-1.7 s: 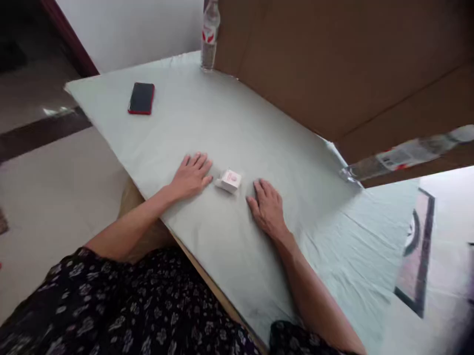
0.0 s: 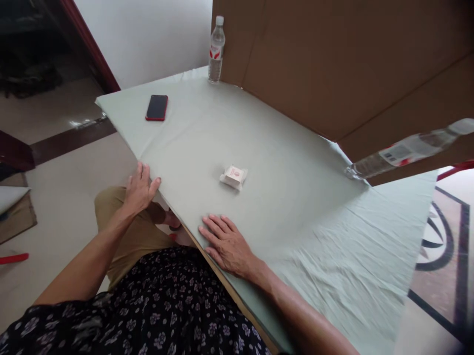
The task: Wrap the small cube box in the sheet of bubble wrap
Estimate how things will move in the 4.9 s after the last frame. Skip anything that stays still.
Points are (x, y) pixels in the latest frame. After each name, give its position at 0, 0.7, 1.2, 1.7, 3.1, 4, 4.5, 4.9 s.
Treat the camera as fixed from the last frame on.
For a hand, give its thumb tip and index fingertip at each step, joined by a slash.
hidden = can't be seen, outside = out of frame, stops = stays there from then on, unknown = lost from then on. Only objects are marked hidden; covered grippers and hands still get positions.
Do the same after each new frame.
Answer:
sheet of bubble wrap: (233, 177) (233, 177) (233, 177) (233, 177) (241, 173) (233, 172) (236, 162) (231, 161)
left hand: (158, 179)/(147, 166) (116, 173)/(117, 184) (148, 201)/(136, 191) (215, 180)/(219, 169) (235, 181)/(241, 158) (223, 157)/(231, 154) (230, 166)/(221, 152) (213, 156)/(213, 156)
right hand: (205, 248)/(198, 229) (205, 248)/(198, 229) (205, 248)/(199, 231) (255, 185)/(247, 183) (254, 145)/(253, 153) (240, 160)/(241, 166) (246, 151)/(243, 159) (250, 148)/(249, 159)

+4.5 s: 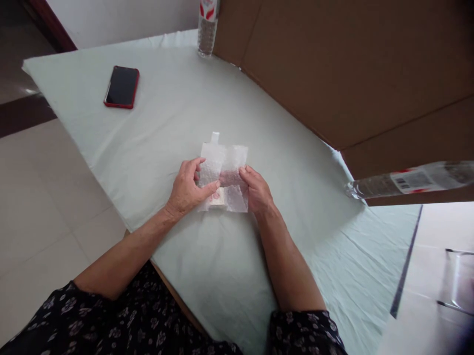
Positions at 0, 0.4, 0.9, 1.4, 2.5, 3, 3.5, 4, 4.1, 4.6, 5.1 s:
small cream cube box with red print: (216, 197) (215, 197) (215, 193) (214, 194) (282, 205) (280, 203) (277, 203) (216, 191) (213, 191) (214, 194) (213, 197)
sheet of bubble wrap: (224, 178) (218, 177) (215, 176) (213, 189) (214, 196) (212, 189) (212, 193) (212, 193) (212, 193) (212, 193) (212, 181)
left hand: (216, 183)/(207, 161) (194, 169)/(195, 167) (186, 167)/(180, 145) (202, 193)/(204, 195) (207, 211)/(202, 179) (205, 206)/(202, 175) (197, 213)/(192, 181) (196, 216)/(192, 180) (196, 216)/(193, 181) (191, 241)/(199, 218) (198, 201)/(198, 203)
right hand: (238, 167)/(234, 173) (243, 163)/(242, 173) (246, 168)/(248, 163) (238, 208)/(223, 203) (271, 207)/(286, 185) (214, 195)/(221, 176) (271, 205)/(284, 189) (214, 199)/(212, 178) (211, 201)/(210, 176) (216, 203)/(212, 182) (220, 226)/(223, 191)

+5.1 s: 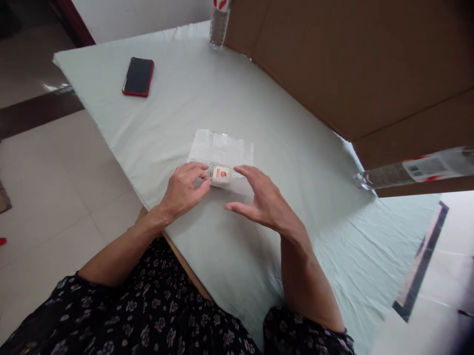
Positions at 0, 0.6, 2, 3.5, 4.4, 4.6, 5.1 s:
small cream cube box with red print: (221, 176) (222, 180) (218, 177) (221, 182) (225, 187) stops
sheet of bubble wrap: (220, 163) (224, 164) (225, 164) (229, 166) (233, 171) stops
left hand: (207, 180)/(207, 183) (220, 177)/(213, 181) (198, 168)/(195, 164) (211, 171)/(204, 170) (219, 182)/(222, 185) stops
right hand: (227, 201)/(231, 171) (230, 178)/(235, 181) (217, 189)/(213, 182) (218, 188)/(212, 185) (245, 182)/(238, 180) (252, 194)/(259, 183) (239, 184)/(257, 167)

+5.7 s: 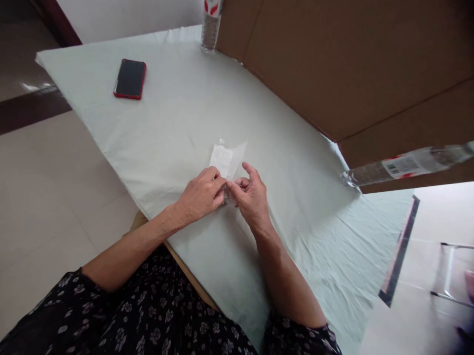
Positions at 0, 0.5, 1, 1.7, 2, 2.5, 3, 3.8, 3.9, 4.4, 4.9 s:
small cream cube box with red print: (222, 192) (221, 191) (222, 192) (223, 192) (223, 193) (226, 197) (219, 202) (227, 191) stops
sheet of bubble wrap: (226, 171) (223, 169) (223, 173) (222, 172) (223, 172) (226, 195) (216, 200) (227, 188) stops
left hand: (219, 187)/(222, 187) (221, 189)/(222, 174) (217, 188)/(225, 175) (217, 188)/(229, 184) (217, 187)/(226, 183) (220, 192)/(221, 178) (199, 202)/(218, 188) (224, 181)/(221, 182) (227, 186)/(224, 179) (225, 193)/(221, 163) (224, 195)/(224, 164)
right hand: (227, 180)/(239, 161) (228, 192)/(228, 165) (236, 180)/(235, 160) (223, 162)/(226, 159) (223, 159)/(225, 162) (227, 193)/(218, 193) (222, 208)/(215, 195) (219, 200)/(225, 176) (221, 196)/(226, 175) (231, 192)/(241, 177) (220, 196)/(223, 178)

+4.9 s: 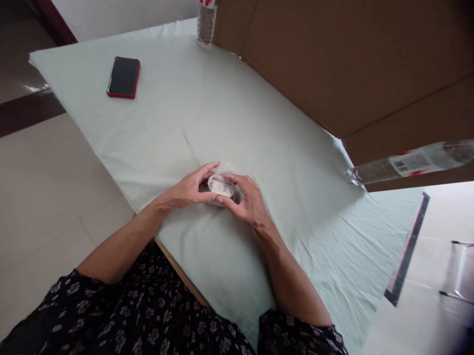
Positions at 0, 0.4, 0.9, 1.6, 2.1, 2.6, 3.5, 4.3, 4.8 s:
left hand: (219, 196)/(220, 163) (221, 195)/(222, 164) (221, 193)/(226, 178) (219, 190)/(221, 169) (220, 187)/(222, 170) (221, 181)/(223, 183) (219, 178)/(223, 178) (205, 174)/(210, 158) (209, 188)/(216, 157)
right hand: (215, 197)/(219, 179) (229, 189)/(237, 165) (221, 195)/(228, 170) (233, 175)/(231, 166) (228, 166)/(230, 166) (227, 180)/(224, 181) (216, 207)/(229, 168) (226, 199)/(242, 157) (218, 192)/(232, 160)

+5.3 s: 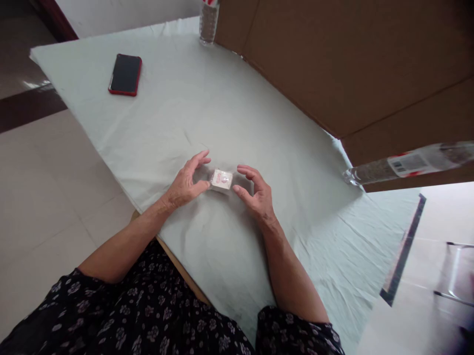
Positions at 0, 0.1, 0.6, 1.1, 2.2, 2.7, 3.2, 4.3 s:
small cream cube box with red print: (222, 180) (222, 180) (220, 180) (220, 179) (212, 202) (218, 197) (216, 190) (217, 178)
sheet of bubble wrap: (222, 179) (222, 180) (219, 179) (218, 178) (220, 181) (219, 181) (222, 172) (217, 165)
left hand: (207, 183)/(209, 152) (208, 183)/(210, 154) (213, 182)/(214, 157) (214, 182)/(215, 159) (215, 176)/(218, 173) (209, 171)/(213, 165) (213, 178)/(204, 168) (206, 178)/(208, 172)
right hand: (233, 187)/(235, 170) (232, 186)/(232, 176) (226, 182)/(224, 178) (227, 176)/(226, 178) (249, 130)/(247, 136) (236, 169)/(236, 177) (240, 166)/(240, 173) (233, 206)/(225, 200)

